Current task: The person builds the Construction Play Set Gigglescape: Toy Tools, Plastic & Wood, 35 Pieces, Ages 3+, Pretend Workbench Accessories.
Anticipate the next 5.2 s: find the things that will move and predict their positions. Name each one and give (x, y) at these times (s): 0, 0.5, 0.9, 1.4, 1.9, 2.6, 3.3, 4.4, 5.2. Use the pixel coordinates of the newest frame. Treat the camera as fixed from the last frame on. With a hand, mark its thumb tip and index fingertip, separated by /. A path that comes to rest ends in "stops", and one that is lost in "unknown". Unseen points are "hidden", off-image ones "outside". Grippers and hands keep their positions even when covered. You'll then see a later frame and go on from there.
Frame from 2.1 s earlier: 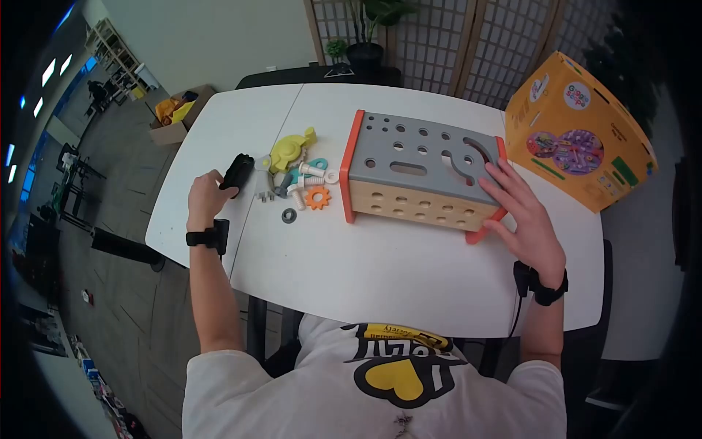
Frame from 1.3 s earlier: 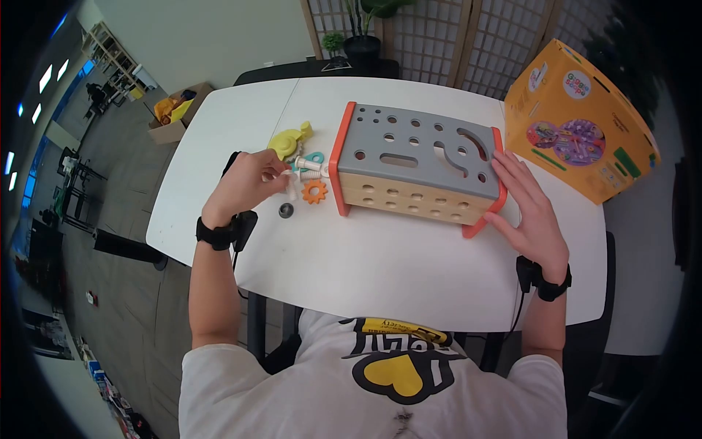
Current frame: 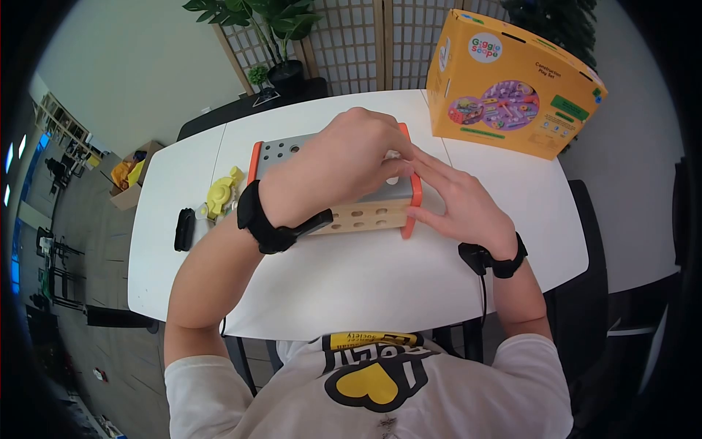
right hand: (414, 210)/(408, 156) (410, 208)/(408, 155) (410, 204)/(409, 158) (404, 196)/(410, 164) (405, 195)/(410, 162) (410, 157)/(407, 150) stops

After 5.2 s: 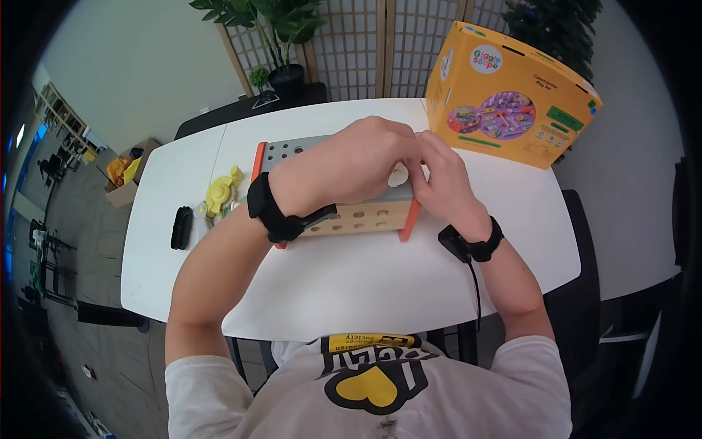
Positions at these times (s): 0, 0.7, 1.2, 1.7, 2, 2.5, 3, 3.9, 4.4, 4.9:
left hand: (400, 174)/(409, 167) (395, 175)/(393, 167) (404, 164)/(406, 161) (397, 183)/(409, 185) (393, 178)/(390, 169) (395, 174)/(392, 164) (398, 168)/(392, 160) (396, 181)/(393, 174) (393, 176)/(384, 171) (404, 178)/(405, 168)

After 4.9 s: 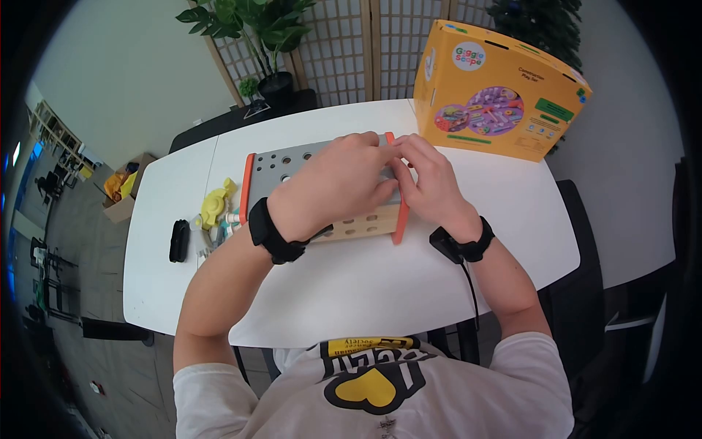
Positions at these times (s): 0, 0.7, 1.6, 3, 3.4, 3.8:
wooden toy toolbox with orange ends: (325, 192) (304, 196) (304, 201) (318, 193) (339, 195) (353, 184)
white toy bolt: hidden (364, 195) (357, 209) (367, 203) (401, 186) (410, 161)
gray toy bolt: hidden (195, 249) hidden (322, 227) (367, 227) (386, 205)
left hand: (388, 183)/(389, 173) (340, 213)/(331, 197) (224, 245)/(217, 231) (322, 234)/(306, 219) (286, 249)/(302, 228) (289, 233)/(319, 226)
right hand: (398, 163)/(396, 159) (403, 231)/(390, 174) (386, 250)/(396, 192) (392, 234)/(394, 193) (435, 207)/(422, 157) (429, 216)/(423, 188)

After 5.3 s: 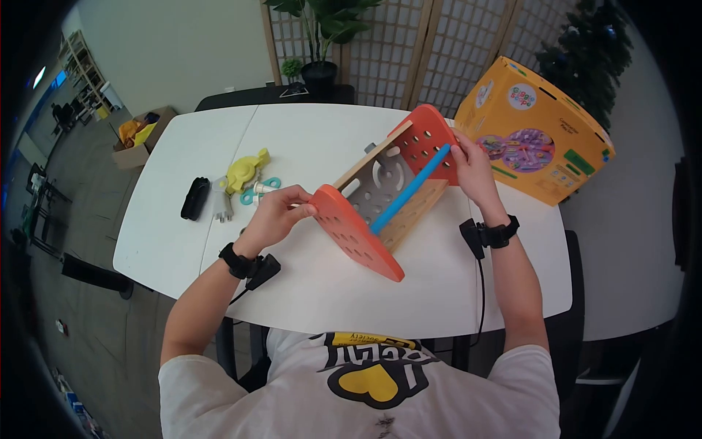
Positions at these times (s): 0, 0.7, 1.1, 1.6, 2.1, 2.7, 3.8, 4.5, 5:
wooden toy toolbox with orange ends: (386, 191) (385, 205) (391, 206) stops
white toy bolt: (393, 153) (371, 173) stops
gray toy bolt: (372, 149) (349, 188) (351, 190) (351, 190) (351, 190) (356, 193) stops
gray toy nut: hidden hidden (258, 237) (348, 167) (364, 147) (419, 157) (366, 188) stops
left hand: (315, 208)/(315, 204) (279, 238)/(269, 230) (260, 243)/(262, 230) (340, 183)/(338, 170) (356, 164)/(355, 151) (353, 181)/(342, 184) (355, 185)/(344, 184) stops
right hand: (453, 146)/(449, 132) (410, 128)/(396, 118) (410, 128)/(398, 119) (372, 180)/(368, 149) (372, 150)/(365, 134) (420, 166)/(421, 158) (372, 189)/(368, 182) (372, 192)/(373, 192) (371, 186)/(374, 198)

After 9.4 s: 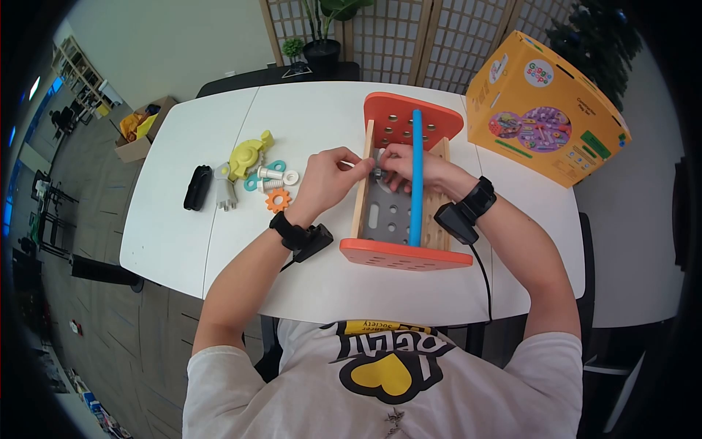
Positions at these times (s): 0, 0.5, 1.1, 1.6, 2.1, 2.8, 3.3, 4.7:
wooden toy toolbox with orange ends: (404, 189) (404, 189) (404, 189) (404, 189) (404, 189) (404, 189) (404, 189) (385, 173)
white toy bolt: (381, 154) (381, 154) (381, 154) (381, 154) (381, 154) (381, 154) (381, 154) (423, 175)
gray toy bolt: (375, 172) (373, 173) (373, 173) hidden hidden hidden hidden (392, 149)
gray toy nut: (375, 172) (374, 173) (374, 173) (373, 173) (373, 173) (374, 173) (374, 173) (392, 147)
left hand: (371, 163)/(358, 167) (371, 163)/(359, 168) (370, 163)/(359, 168) (371, 162)/(358, 168) (371, 162)/(359, 168) (370, 162)/(359, 168) (370, 162)/(358, 166) (295, 173)/(304, 187)
right hand: (381, 160)/(382, 175) (377, 162)/(383, 177) (374, 168)/(383, 180) (373, 169)/(379, 177) (373, 171)/(379, 176) (371, 160)/(378, 182) (375, 160)/(382, 181) (468, 114)/(440, 134)

